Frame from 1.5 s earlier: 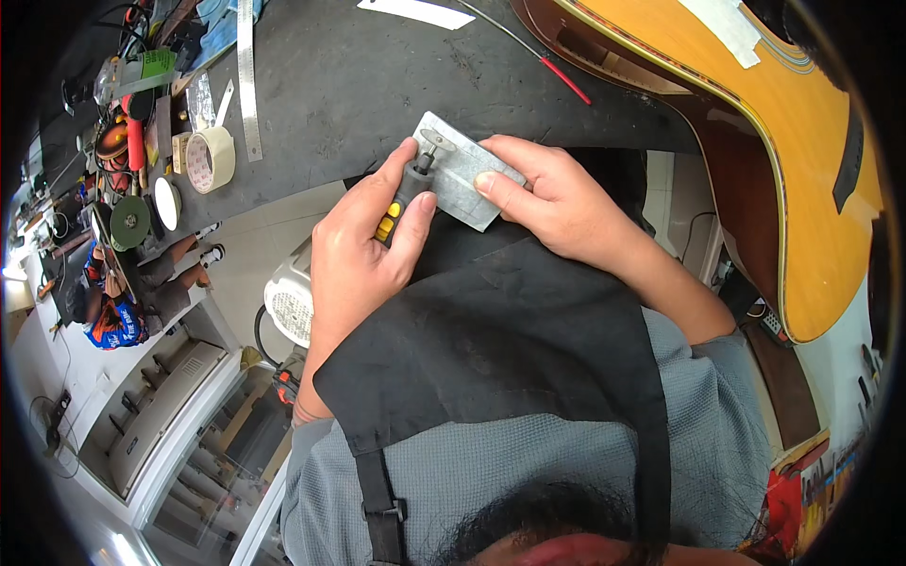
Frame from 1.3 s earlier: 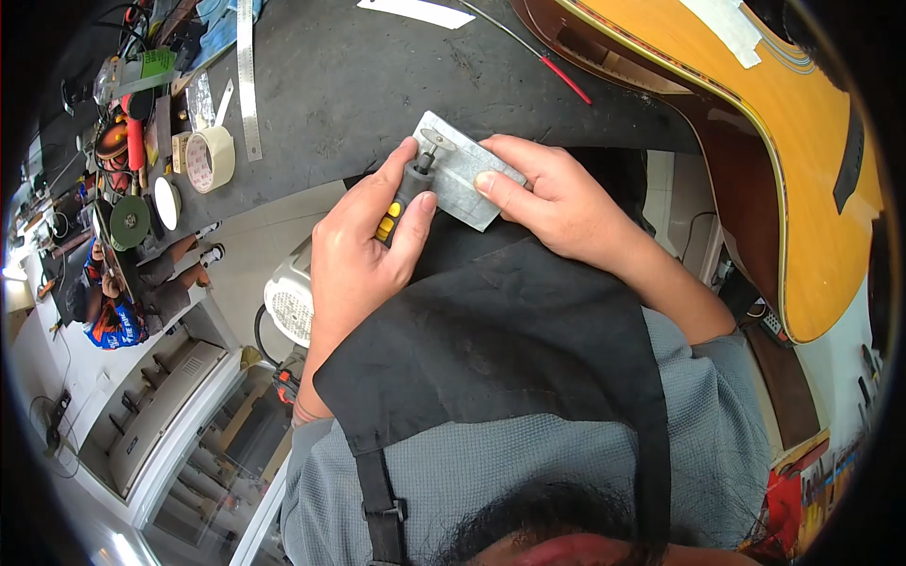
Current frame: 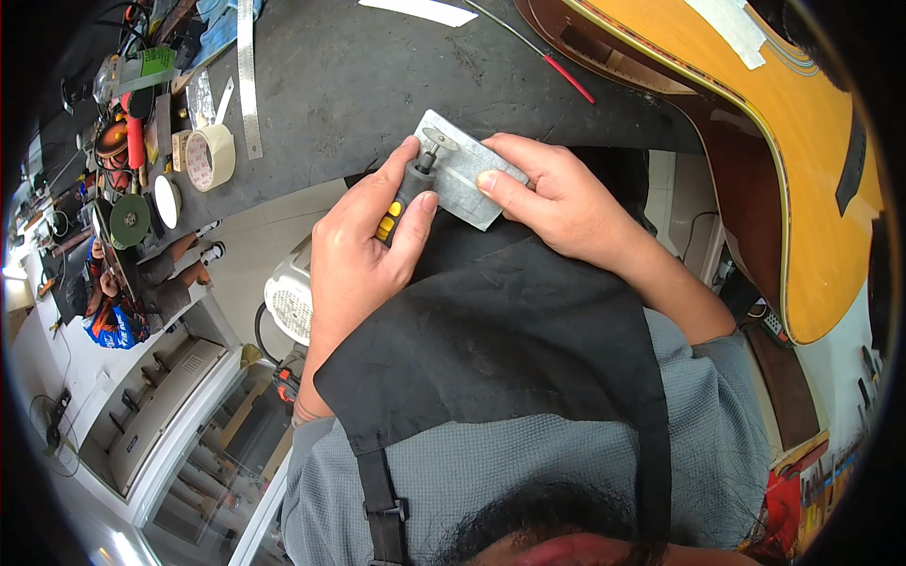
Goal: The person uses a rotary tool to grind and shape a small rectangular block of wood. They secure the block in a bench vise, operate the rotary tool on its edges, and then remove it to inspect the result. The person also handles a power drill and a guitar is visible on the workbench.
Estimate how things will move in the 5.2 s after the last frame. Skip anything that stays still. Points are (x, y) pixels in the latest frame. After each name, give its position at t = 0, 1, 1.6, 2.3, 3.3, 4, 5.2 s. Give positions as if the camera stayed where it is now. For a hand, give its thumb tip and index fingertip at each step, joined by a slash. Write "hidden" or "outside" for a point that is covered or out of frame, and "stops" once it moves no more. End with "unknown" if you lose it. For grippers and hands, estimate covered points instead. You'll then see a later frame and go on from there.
grey and yellow rotary tool: (401, 202) (397, 200) (398, 200) (398, 201) (397, 199) (399, 200) (297, 252)
small rectangular white-grey plate: (466, 170) (465, 169) (466, 169) (467, 170) (467, 170) (466, 170) (445, 178)
left hand: (431, 200)/(411, 145) (428, 196)/(410, 142) (428, 197)/(411, 143) (427, 196)/(409, 143) (426, 196)/(408, 143) (426, 199)/(407, 144) (243, 223)/(263, 169)
right hand: (482, 179)/(476, 179) (483, 180)/(472, 178) (480, 180)/(469, 177) (483, 179)/(468, 171) (482, 180)/(468, 174) (483, 179)/(468, 171) (499, 211)/(457, 186)

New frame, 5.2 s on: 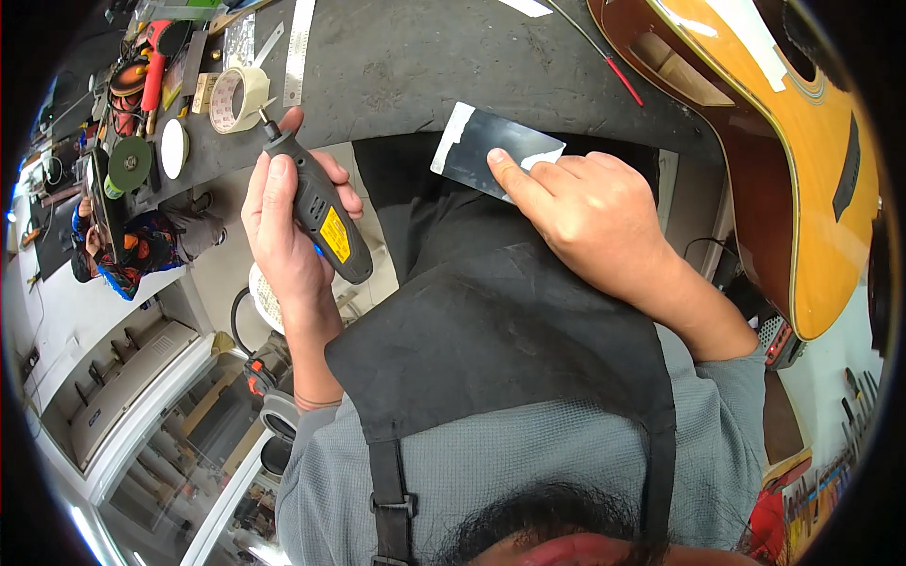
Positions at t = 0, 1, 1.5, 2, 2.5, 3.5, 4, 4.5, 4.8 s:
grey and yellow rotary tool: (320, 207) (443, 169) (440, 159) (396, 123) (409, 73) (250, 144) (284, 201) (328, 175) (363, 164)
small rectangular white-grey plate: (493, 153) (529, 139) (522, 136) (487, 103) (473, 101) (442, 70) (452, 68) stops
left hand: (271, 158)/(298, 115) (481, 163)/(475, 124) (473, 156)/(467, 122) (430, 115)/(406, 91) (431, 86)/(405, 68) (243, 68)/(261, 61) (189, 195)/(215, 115) (259, 161)/(270, 46) (359, 160)/(317, 25)
right hand: (539, 193)/(504, 161) (552, 141)/(540, 156) (541, 154)/(522, 162) (507, 125)/(491, 159) (487, 122)/(469, 160) (479, 136)/(486, 64) (366, 263)/(350, 182) (390, 254)/(366, 144) (439, 236)/(418, 127)

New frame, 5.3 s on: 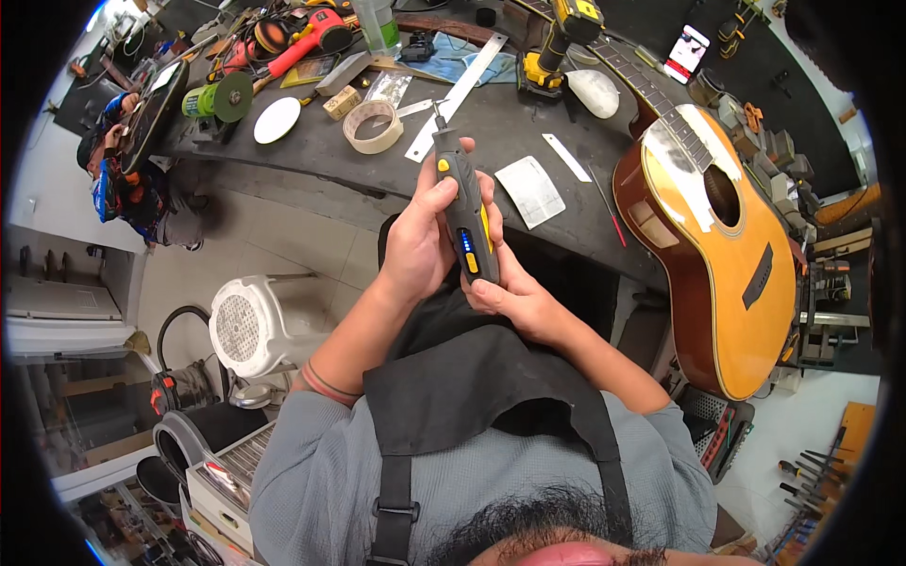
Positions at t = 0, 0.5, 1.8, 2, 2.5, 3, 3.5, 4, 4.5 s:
grey and yellow rotary tool: (463, 209) (420, 160) (380, 98) (389, 100) (386, 106) (375, 120) stops
small rectangular white-grey plate: (529, 191) (529, 191) (529, 191) (529, 191) (529, 191) (529, 191) (483, 181) (385, 175) (380, 191)
green metal bench vise: hidden hidden (816, 347) (825, 355) (839, 398) (830, 382) (616, 240) (494, 183) (489, 170)
left hand: (446, 177)/(470, 143) (433, 132)/(427, 102) (394, 110)/(378, 83) (399, 110)/(383, 84) (403, 110)/(390, 85) (472, 135)/(455, 91) (491, 196)/(476, 141) (402, 181)/(364, 152) (360, 180)/(350, 158)
right hand: (471, 283)/(463, 239) (519, 343)/(511, 288) (830, 372)/(822, 364) (836, 373)/(828, 366) unknown

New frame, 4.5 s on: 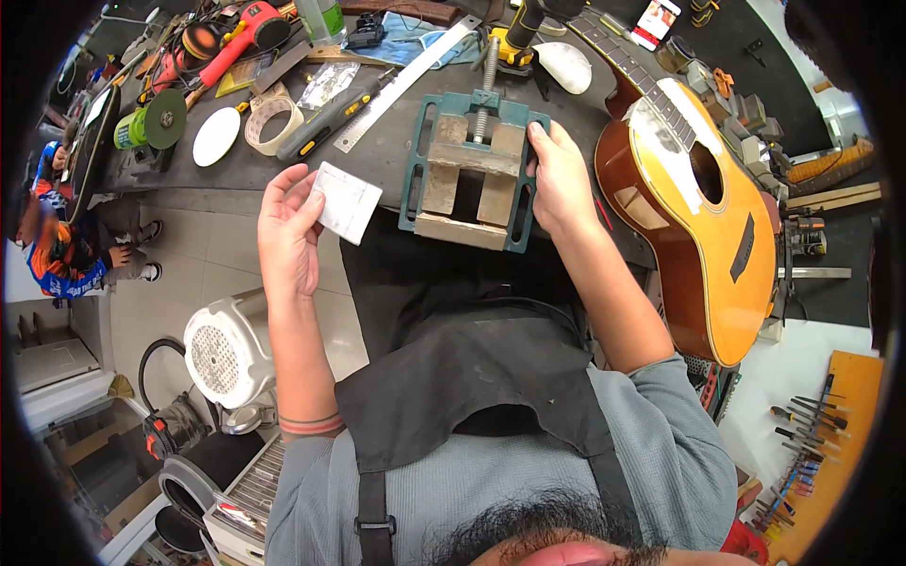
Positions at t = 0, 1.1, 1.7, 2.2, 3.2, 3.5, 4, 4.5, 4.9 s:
small rectangular white-grey plate: (344, 202) (461, 182) (469, 174) (441, 162) (458, 187) stops
left hand: (319, 192)/(304, 168) (429, 181)/(415, 166) (430, 163)/(414, 134) (415, 154)/(397, 132) (438, 181)/(415, 161) (436, 181)/(413, 165) (437, 181)/(416, 170) stops
right hand: (535, 119)/(515, 122) (535, 135)/(548, 141) (458, 150)/(466, 148) (509, 147)/(505, 166) (460, 64)/(450, 53) (445, 55)/(426, 74) (418, 63)/(432, 65) (450, 39)/(432, 46) (417, 37)/(415, 51)

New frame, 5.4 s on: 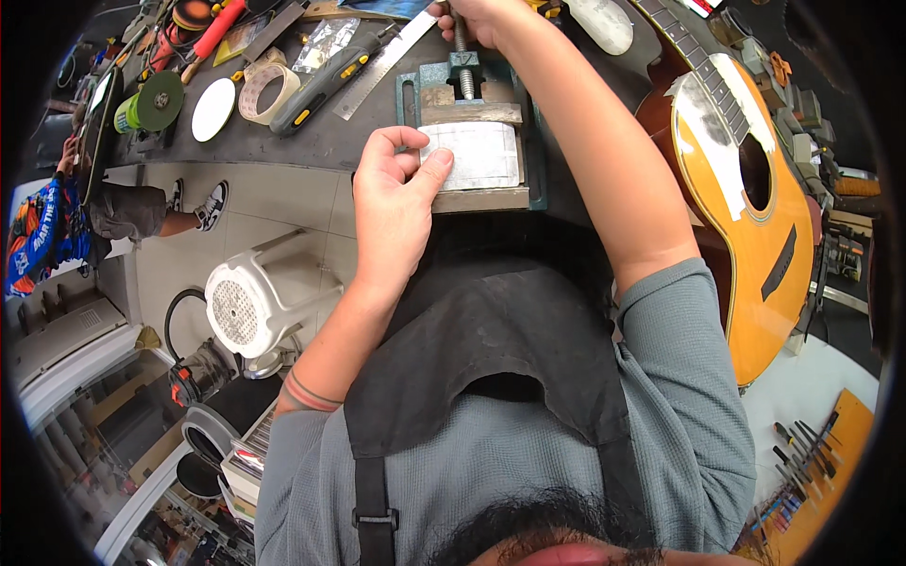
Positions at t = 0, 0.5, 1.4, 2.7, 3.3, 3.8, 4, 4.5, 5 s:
left hand: (445, 147)/(428, 138) (449, 151)/(433, 143) (436, 165)/(421, 160) (454, 150)/(430, 156) (450, 156)/(429, 156) (442, 158)/(420, 162) (440, 158)/(418, 164) (442, 159)/(421, 159) (443, 168)/(417, 164)
right hand: outside/(430, 12) outside outside outside outside/(431, 6) outside outside outside (446, 3)/outside

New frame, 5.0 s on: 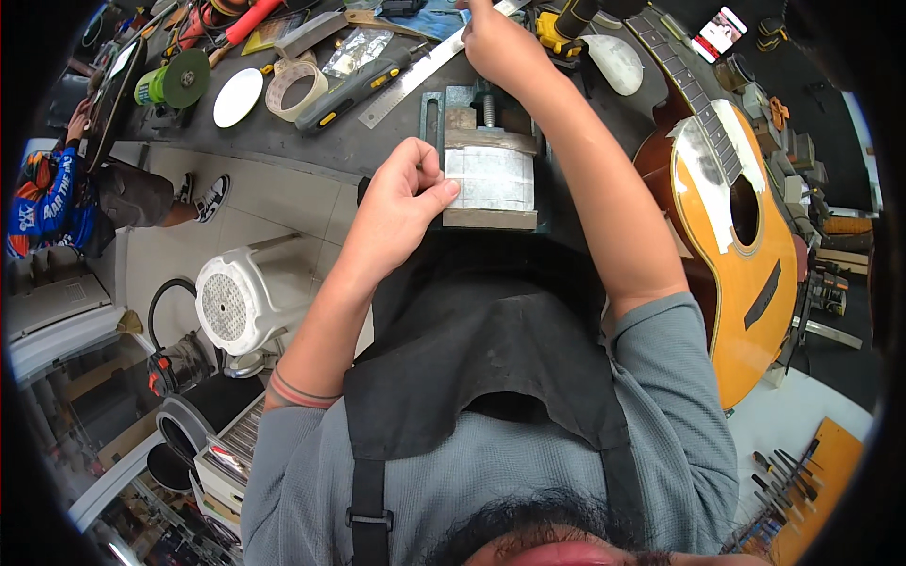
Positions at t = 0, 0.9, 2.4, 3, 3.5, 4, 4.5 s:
grey and yellow rotary tool: (348, 93) (348, 93) (348, 93) (384, 71) (350, 180) (402, 150) (398, 154)
small rectangular white-grey plate: (488, 180) (487, 185) (484, 166) (475, 173) stops
left hand: (458, 184)/(435, 178) (461, 232)/(446, 181) (427, 202)/(422, 170) (379, 94)/(375, 52) (360, 143)/(367, 118) (451, 140)/(423, 102) (450, 146)/(421, 112)
right hand: (477, 29)/(474, 10) (506, 40)/(505, 25) (516, 39)/(517, 14) (502, 244)/(483, 201) (499, 236)/(514, 185) (519, 197)/(521, 175) (519, 209)/(501, 161)

